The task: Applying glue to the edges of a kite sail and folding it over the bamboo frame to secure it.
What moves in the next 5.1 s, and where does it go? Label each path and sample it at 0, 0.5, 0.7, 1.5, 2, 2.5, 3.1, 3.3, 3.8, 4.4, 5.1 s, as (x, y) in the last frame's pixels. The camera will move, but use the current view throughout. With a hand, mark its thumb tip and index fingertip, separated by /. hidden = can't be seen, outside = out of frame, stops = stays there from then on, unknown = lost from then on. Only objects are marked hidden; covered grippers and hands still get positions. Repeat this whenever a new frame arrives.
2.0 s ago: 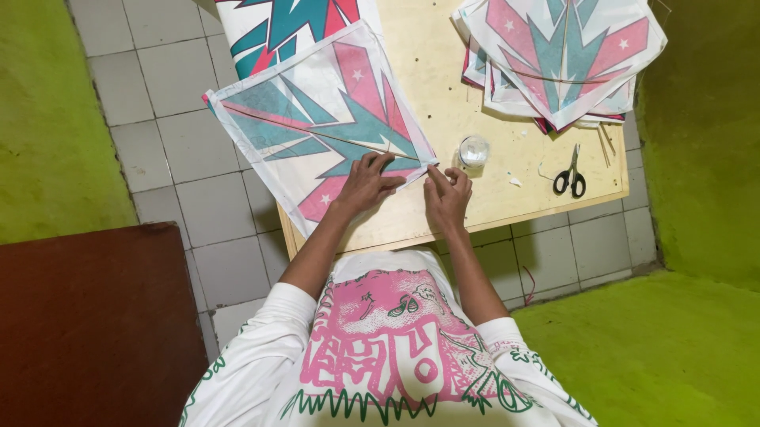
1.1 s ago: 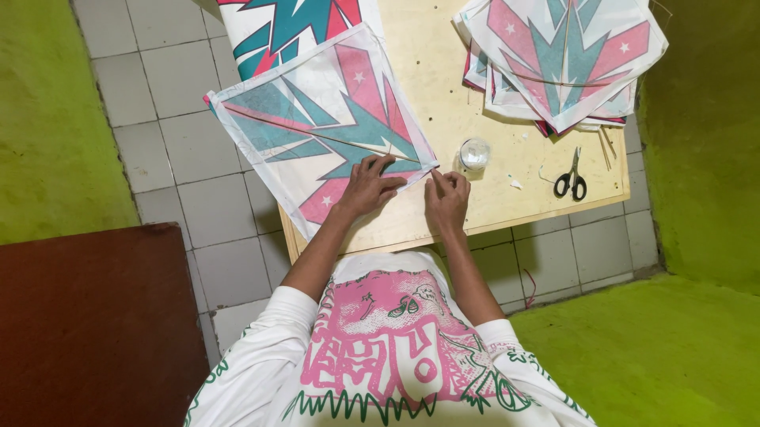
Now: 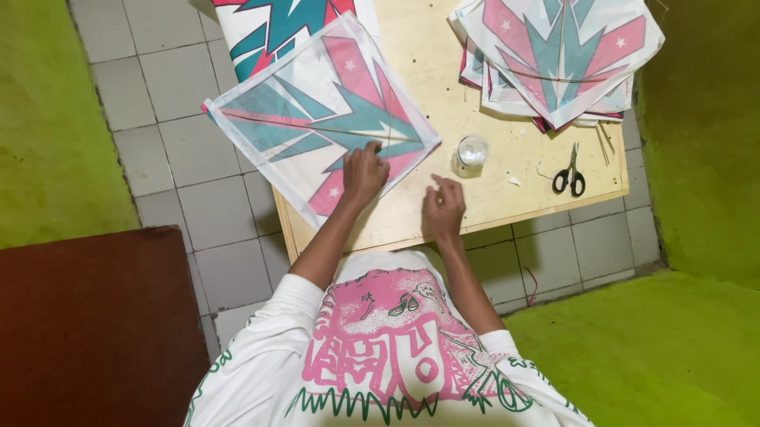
left hand: (380, 163)/(378, 148) (385, 196)/(374, 194) (385, 195)/(377, 189) (387, 196)/(394, 183) (387, 196)/(393, 185) (387, 196)/(393, 184) (387, 196)/(392, 185) (386, 197)/(386, 185) (387, 199)/(381, 185) (395, 164)/(388, 169) (394, 185)/(378, 190)
right hand: (429, 189)/(431, 177) (460, 154)/(473, 163) (459, 154)/(475, 158) (403, 187)/(403, 169) (404, 193)/(396, 176) (413, 187)/(404, 167) (413, 190)/(402, 168) (409, 200)/(394, 180) (415, 188)/(404, 164) (456, 164)/(466, 164) (401, 200)/(405, 181)

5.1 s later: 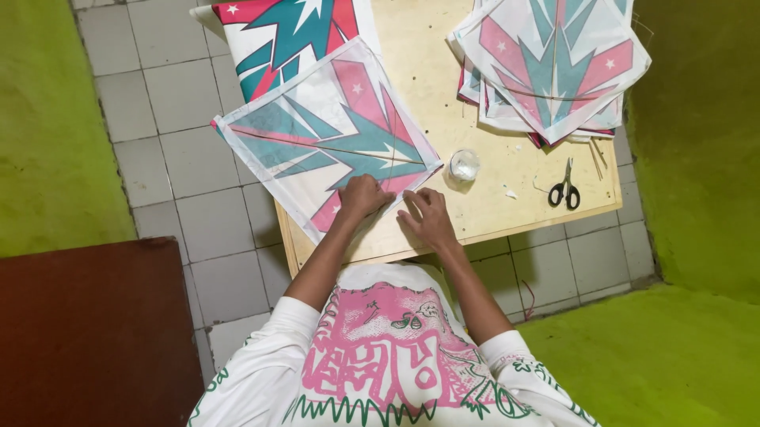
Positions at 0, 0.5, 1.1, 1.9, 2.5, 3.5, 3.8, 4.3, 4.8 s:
right hand: (400, 213)/(404, 194) (393, 214)/(398, 197) (392, 211)/(398, 195) (385, 223)/(389, 208) (416, 193)/(421, 179) (458, 167)/(466, 173) (456, 169)/(476, 161) (405, 205)/(414, 185) (408, 199)/(415, 185)

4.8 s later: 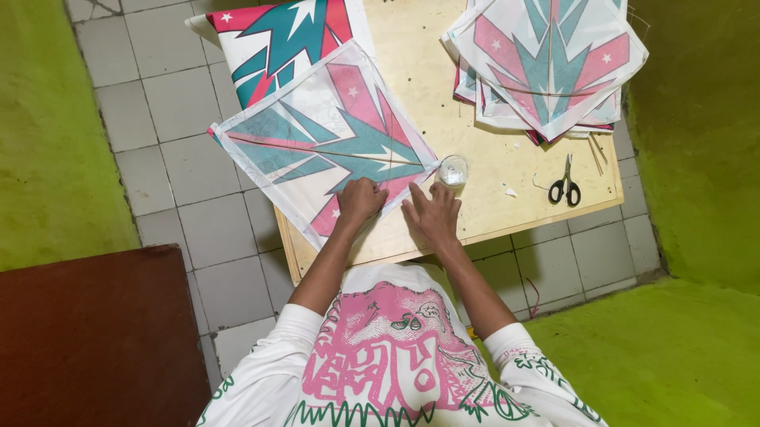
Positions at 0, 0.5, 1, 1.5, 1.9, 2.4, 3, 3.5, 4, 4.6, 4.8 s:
small clear glue jar: (452, 173) (452, 173) (452, 173) (452, 173) (452, 173) (458, 172) (477, 159) stops
left hand: (388, 194)/(379, 201) (388, 194)/(379, 201) (386, 194)/(378, 201) (388, 194)/(378, 201) (387, 195)/(379, 201) (387, 195)/(378, 201) (387, 195)/(378, 201) (388, 194)/(378, 200) (387, 194)/(378, 202) (392, 176)/(384, 183) (393, 148)/(388, 153)
right hand: (405, 201)/(413, 187) (400, 206)/(405, 192) (388, 217)/(394, 203) (388, 220)/(392, 206) (412, 198)/(417, 183) (441, 180)/(456, 180) (426, 200)/(422, 177) (422, 206)/(413, 185) (419, 206)/(410, 187) (458, 178)/(470, 175) (472, 171)/(480, 168)

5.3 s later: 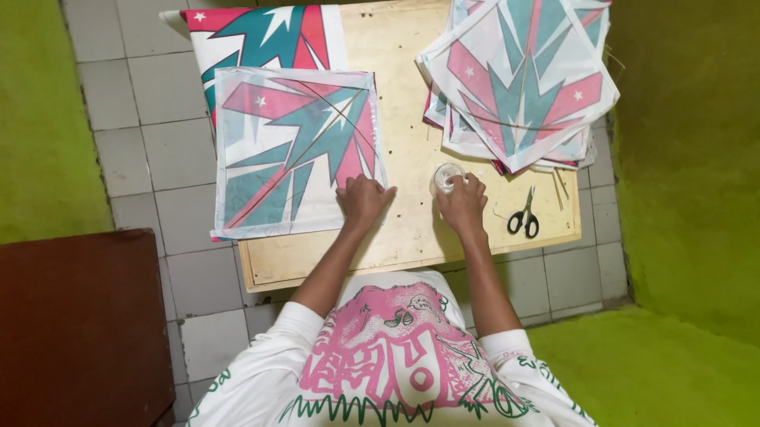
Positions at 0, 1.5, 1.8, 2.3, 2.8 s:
left hand: (392, 190)/(383, 196) (384, 199)/(375, 198) (384, 201)/(376, 210) (380, 207)/(372, 203) (377, 208)/(371, 201)
right hand: (439, 194)/(450, 184) (398, 195)/(384, 186) (447, 183)/(450, 170) (441, 188)/(451, 185) (404, 209)/(397, 192)

